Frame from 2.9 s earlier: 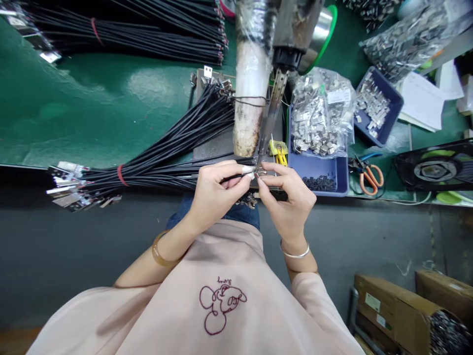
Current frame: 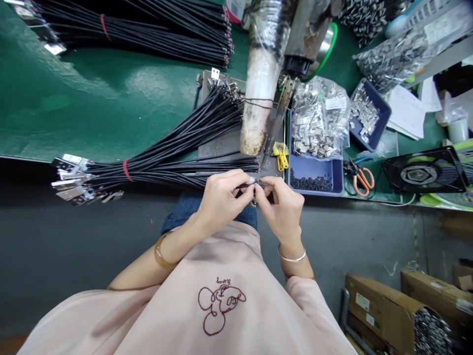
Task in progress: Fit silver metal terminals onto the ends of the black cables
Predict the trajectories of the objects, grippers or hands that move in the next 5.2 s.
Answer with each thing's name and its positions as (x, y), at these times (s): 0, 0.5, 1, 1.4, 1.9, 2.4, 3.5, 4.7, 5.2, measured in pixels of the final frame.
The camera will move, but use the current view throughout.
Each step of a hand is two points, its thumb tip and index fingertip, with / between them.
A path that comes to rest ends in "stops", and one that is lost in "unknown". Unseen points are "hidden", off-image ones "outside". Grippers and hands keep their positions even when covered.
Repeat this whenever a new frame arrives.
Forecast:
silver metal terminal: (260, 183) (267, 201) (259, 174) (263, 175) (261, 170) (261, 171) (263, 181) (263, 184) (267, 184)
thin silver solder wire: (286, 173) (300, 166) (303, 161) (310, 162) (270, 176) (267, 177) (272, 180) (271, 188) (272, 184)
left hand: (249, 185)/(250, 195) (253, 197)/(251, 206) (250, 187)/(250, 191) (253, 184)/(252, 184) (252, 183)/(248, 186) (251, 184)/(247, 188) (254, 189)/(247, 191) (253, 187)/(254, 191) (254, 186)/(258, 190)
right hand: (261, 186)/(261, 185) (298, 172)/(299, 174) (294, 177)/(296, 177) (303, 168)/(305, 172) (269, 179)/(265, 182) (263, 177)/(259, 185) (269, 179)/(264, 188) (267, 189)/(265, 182) (278, 187)/(278, 186)

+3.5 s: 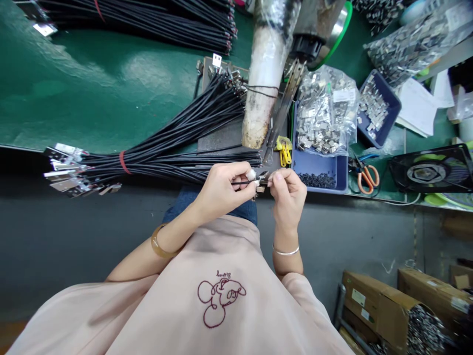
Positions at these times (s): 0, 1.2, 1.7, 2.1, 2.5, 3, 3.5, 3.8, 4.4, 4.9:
black cable: (239, 182) (235, 181) (238, 183) (239, 176) (240, 172) (240, 175) (237, 196) hidden hidden hidden
black cable: hidden hidden hidden hidden hidden hidden hidden (236, 162) (235, 184) (238, 186)
silver metal terminal: (265, 176) (264, 179) (268, 179) (264, 172) (265, 168) (264, 171) (259, 189) hidden hidden hidden
thin silver solder wire: (273, 176) (272, 183) (273, 179) (272, 174) (273, 169) (272, 171) (320, 171) (328, 139) (316, 159) (308, 157)
left hand: (255, 184)/(247, 186) (254, 181)/(255, 186) (255, 181)/(259, 186) (256, 175)/(258, 178) (255, 171)/(256, 174) (256, 172)/(255, 177) (252, 196)/(253, 199) (229, 163)/(230, 169) (238, 186)/(241, 188) (251, 183)/(254, 182)
right hand: (270, 173)/(265, 184) (269, 185)/(266, 177) (280, 182)/(280, 181) (269, 179)/(267, 183) (269, 172)/(268, 179) (266, 176)/(267, 183) (329, 195)/(338, 185) (325, 149)/(328, 153) (316, 162)/(317, 165) (308, 163)/(311, 171)

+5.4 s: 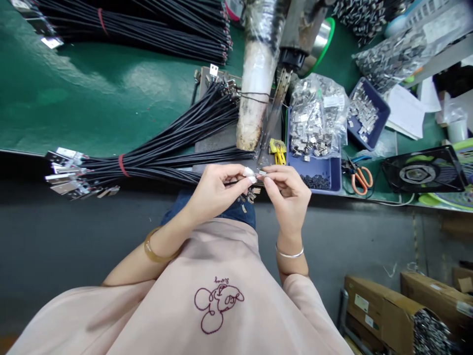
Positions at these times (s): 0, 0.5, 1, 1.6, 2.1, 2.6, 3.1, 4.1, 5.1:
black cable: (233, 181) (232, 184) (230, 182) (233, 180) (235, 181) (234, 175) stops
silver metal terminal: (261, 175) (257, 178) (263, 170) (264, 174) (265, 178) (259, 169) (262, 163) (261, 167) (260, 167)
left hand: (256, 180)/(255, 187) (256, 185)/(254, 194) (255, 187)/(251, 191) (256, 180)/(254, 182) (254, 184)/(254, 186) (252, 174)/(251, 179) (253, 169)/(250, 176) stops

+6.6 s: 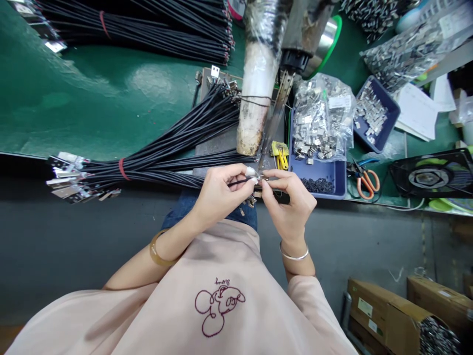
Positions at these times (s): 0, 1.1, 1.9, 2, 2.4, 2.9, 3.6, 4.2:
black cable: (236, 182) (236, 192) (237, 188) (237, 188) (236, 189) (240, 192) (234, 191) (234, 188)
silver metal terminal: (262, 177) (264, 196) (264, 175) (264, 175) (263, 175) (263, 179) (265, 195) (263, 186)
thin silver solder wire: (270, 179) (300, 165) (270, 184) (270, 184) (269, 185) (269, 190) (288, 166) hidden
left hand: (255, 183)/(254, 183) (257, 193)/(248, 207) (252, 186)/(247, 190) (252, 187)/(247, 190) (252, 187)/(247, 191) (251, 191)/(244, 197) (256, 195)/(248, 206) (254, 188)/(253, 193)
right hand: (265, 185)/(264, 189) (297, 168)/(300, 170) (265, 184)/(264, 184) (264, 185)/(264, 184) (264, 185)/(262, 185) (263, 188)/(261, 187) (315, 188)/(319, 178) unknown

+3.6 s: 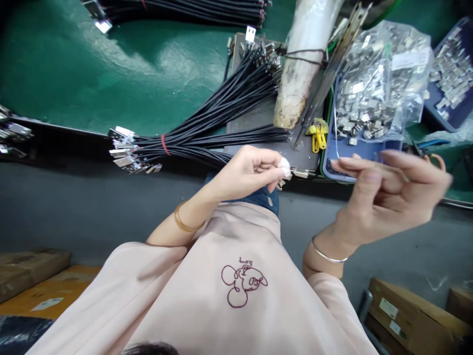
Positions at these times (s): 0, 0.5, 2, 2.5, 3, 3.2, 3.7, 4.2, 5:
black cable: (266, 168) (265, 166) (270, 155) (270, 177) hidden hidden hidden hidden hidden
black cable: hidden hidden hidden hidden (274, 142) (273, 151) (268, 157) (267, 163) (266, 154)
silver metal terminal: (302, 174) (297, 164) (299, 153) (295, 179) hidden hidden hidden hidden hidden
silver metal terminal: hidden hidden hidden hidden hidden hidden (307, 156) (295, 161) (298, 151)
thin silver solder wire: (336, 138) hidden (308, 155) (356, 149) (351, 139) (357, 144) (310, 163) (302, 164) (300, 158)
left hand: (291, 172)/(281, 184) (288, 166)/(286, 172) (286, 158)/(285, 164) (283, 180)/(286, 185) (271, 143)/(272, 144) (274, 149)/(276, 154) (285, 159)/(287, 161) (286, 168)/(278, 177) (287, 157)/(282, 165)

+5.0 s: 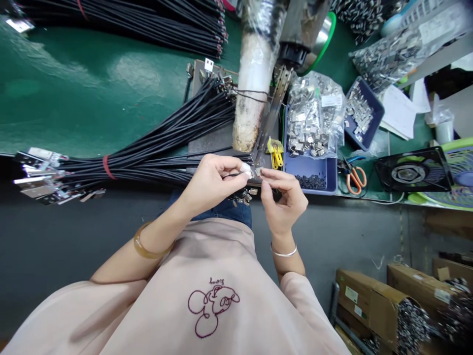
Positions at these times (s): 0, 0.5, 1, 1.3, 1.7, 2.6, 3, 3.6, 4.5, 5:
black cable: (230, 175) (231, 170) (231, 169) (230, 172) (231, 169) (232, 168) (232, 171) (232, 172) (233, 187) (234, 194)
silver metal terminal: (258, 172) (258, 169) (259, 169) (259, 171) (257, 170) (258, 169) (258, 171) (256, 173) (252, 187) (257, 190)
thin silver solder wire: (261, 177) (258, 174) (259, 177) (267, 173) (265, 173) (264, 172) (267, 173) (264, 177) (260, 186) (292, 162)
left hand: (249, 177)/(246, 185) (248, 170)/(243, 180) (250, 173)/(245, 182) (250, 176)/(248, 184) (250, 174)/(243, 183) (250, 173)/(245, 184) (250, 175)/(245, 186) (251, 176)/(248, 185) (245, 188)/(245, 194) (242, 191)/(242, 200)
right hand: (264, 184)/(265, 184) (259, 181)/(258, 184) (258, 182)/(258, 188) (263, 178)/(262, 180) (260, 176)/(259, 184) (260, 175)/(259, 181) (260, 179)/(261, 187) (259, 181)/(258, 189) (256, 186)/(258, 192) (287, 165)/(288, 165)

